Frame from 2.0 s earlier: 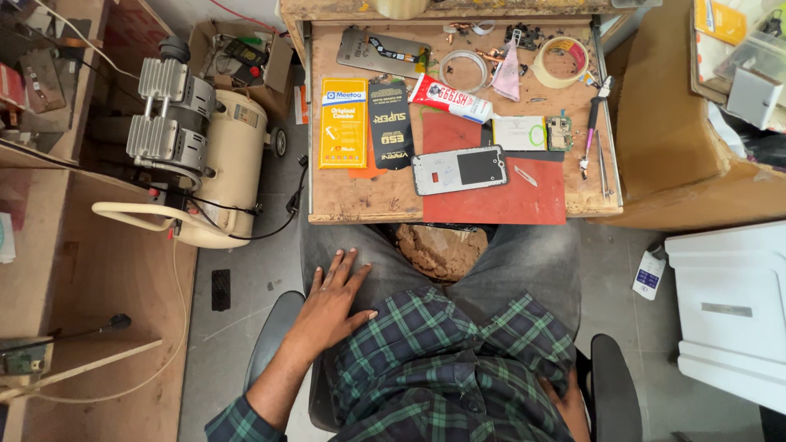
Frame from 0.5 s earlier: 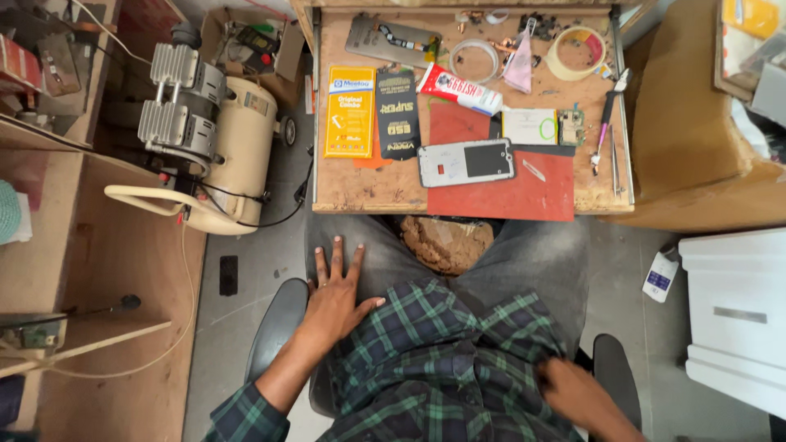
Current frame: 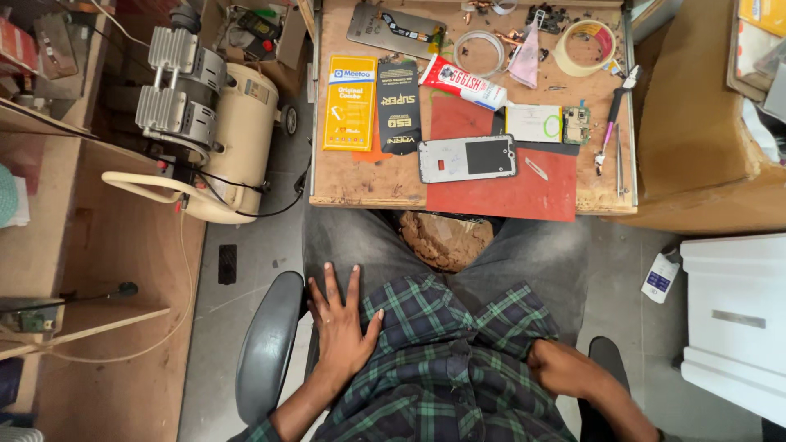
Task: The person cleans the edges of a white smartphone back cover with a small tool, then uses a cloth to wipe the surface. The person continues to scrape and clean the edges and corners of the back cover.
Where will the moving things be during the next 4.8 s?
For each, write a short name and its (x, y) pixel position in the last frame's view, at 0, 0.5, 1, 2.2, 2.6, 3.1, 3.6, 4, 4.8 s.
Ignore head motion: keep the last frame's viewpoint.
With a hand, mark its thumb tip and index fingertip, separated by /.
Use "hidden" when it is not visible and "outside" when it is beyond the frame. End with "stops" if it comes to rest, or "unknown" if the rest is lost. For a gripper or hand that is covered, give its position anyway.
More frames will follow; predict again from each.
white smartphone back cover with black patch: (467, 158) (467, 158) (467, 158) (563, 263) (495, 184) (492, 181) stops
small metal scraper blade: (537, 168) (537, 168) (537, 168) hidden (583, 150) (569, 153) (572, 152) (591, 161) (574, 156)
left hand: (380, 311)/(354, 267) (374, 296)/(351, 255) (407, 305)/(413, 268) (485, 282)/(482, 210) (466, 215)/(460, 168) (465, 224)/(462, 156) (462, 223)/(461, 157) (467, 223)/(461, 153) (467, 220)/(457, 152)
right hand: (541, 374)/(544, 380) (445, 350)/(418, 312) (541, 230)/(543, 222) (537, 173)/(537, 162) (580, 155)/(572, 160) (567, 159)/(561, 161) (569, 157)/(562, 158) (592, 164)/(593, 169) (574, 163)/(575, 166)

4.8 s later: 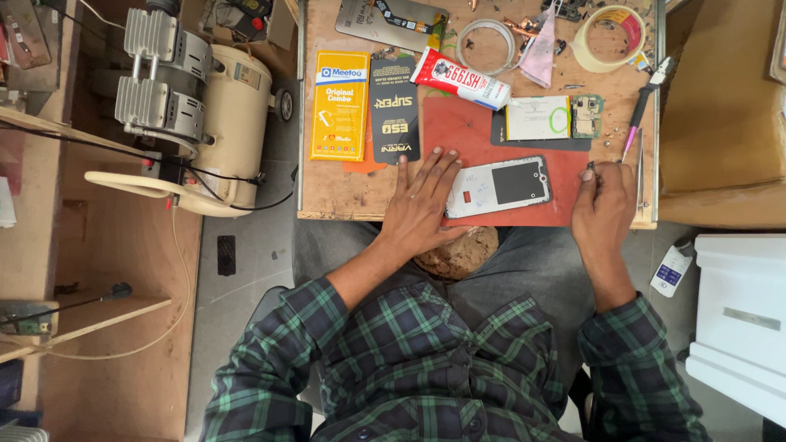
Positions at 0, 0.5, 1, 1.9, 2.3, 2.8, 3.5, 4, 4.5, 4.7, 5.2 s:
small metal scraper blade: (589, 167) (570, 169) (501, 179) (451, 169) (446, 174) hidden hidden hidden hidden hidden hidden
left hand: (469, 233)/(458, 160) (465, 230)/(446, 163) (459, 223)/(441, 166) stops
right hand: (589, 173)/(590, 176) (572, 172)/(574, 168) (507, 177)/(512, 170) (453, 166)/(459, 163) (449, 175)/(454, 170) (463, 163)/(471, 163) (491, 157)/(496, 163) (536, 141)/(542, 148) (537, 139)/(544, 145) (524, 146)/(531, 147) (549, 141)/(557, 148)

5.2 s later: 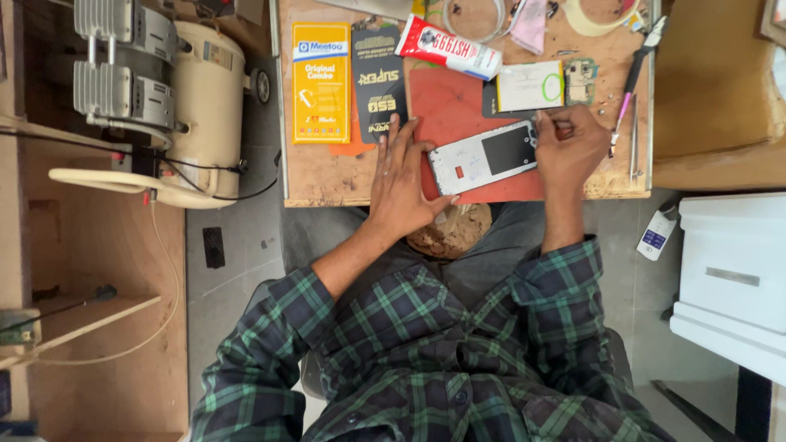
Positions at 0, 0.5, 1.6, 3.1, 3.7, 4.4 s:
right hand: (542, 111)/(550, 119) (540, 113)/(549, 125) (470, 133)/(478, 139) (453, 141)/(462, 143) (439, 157)/(443, 153) (440, 154)/(447, 151)

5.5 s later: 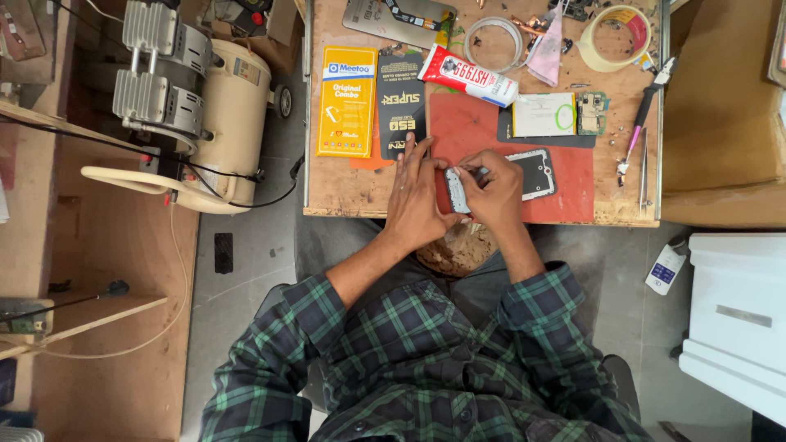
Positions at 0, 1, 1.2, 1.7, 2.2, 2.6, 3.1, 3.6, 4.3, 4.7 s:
right hand: (456, 169)/(463, 169) (465, 165)/(473, 165) (469, 163)/(477, 165) (507, 149)/(514, 155) (476, 158)/(485, 162) (495, 157)/(496, 157) (495, 157)/(495, 157) (499, 152)/(504, 155) (550, 136)/(561, 146) (552, 137)/(561, 147)

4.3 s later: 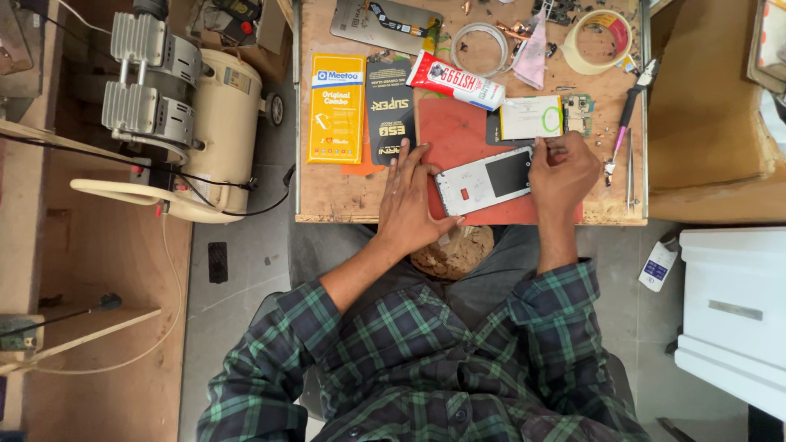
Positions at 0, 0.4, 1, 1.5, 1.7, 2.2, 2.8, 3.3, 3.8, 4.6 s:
white smartphone back cover with black patch: (489, 180) (489, 181) (490, 182) (488, 182) (490, 182) (550, 361) (464, 174) (469, 188) (461, 180) (461, 194)
left hand: (457, 220)/(437, 172) (456, 219)/(437, 172) (456, 220)/(436, 173) (455, 221)/(437, 174) (454, 222)/(437, 177) (437, 348)/(359, 339) (451, 254)/(403, 185) (466, 189)/(468, 178) (458, 182)/(457, 166) (452, 191)/(451, 163)
right hand: (538, 138)/(549, 148) (540, 139)/(549, 148) (544, 138)/(551, 141) (532, 143)/(540, 148) (485, 162)/(493, 165) (640, 155)/(646, 142) (493, 175)/(482, 182) (552, 164)/(548, 165) outside (545, 206)/(563, 162)

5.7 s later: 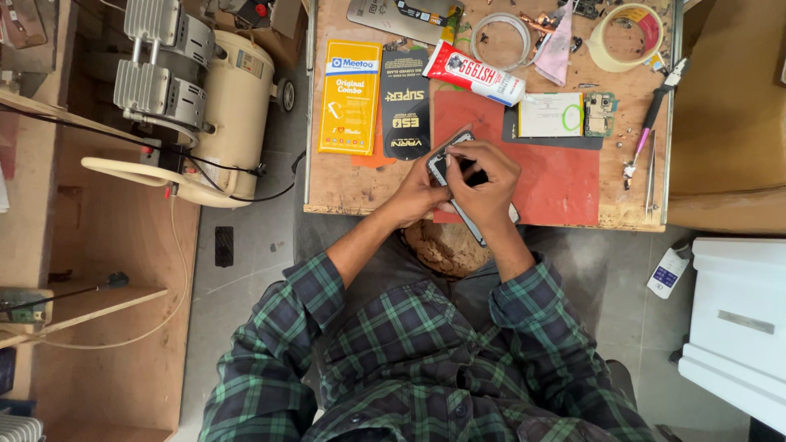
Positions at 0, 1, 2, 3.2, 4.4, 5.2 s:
left hand: (453, 191)/(462, 141) (455, 191)/(463, 149) (456, 192)/(466, 155) (458, 191)/(464, 166) (452, 194)/(464, 156) (460, 195)/(468, 136)

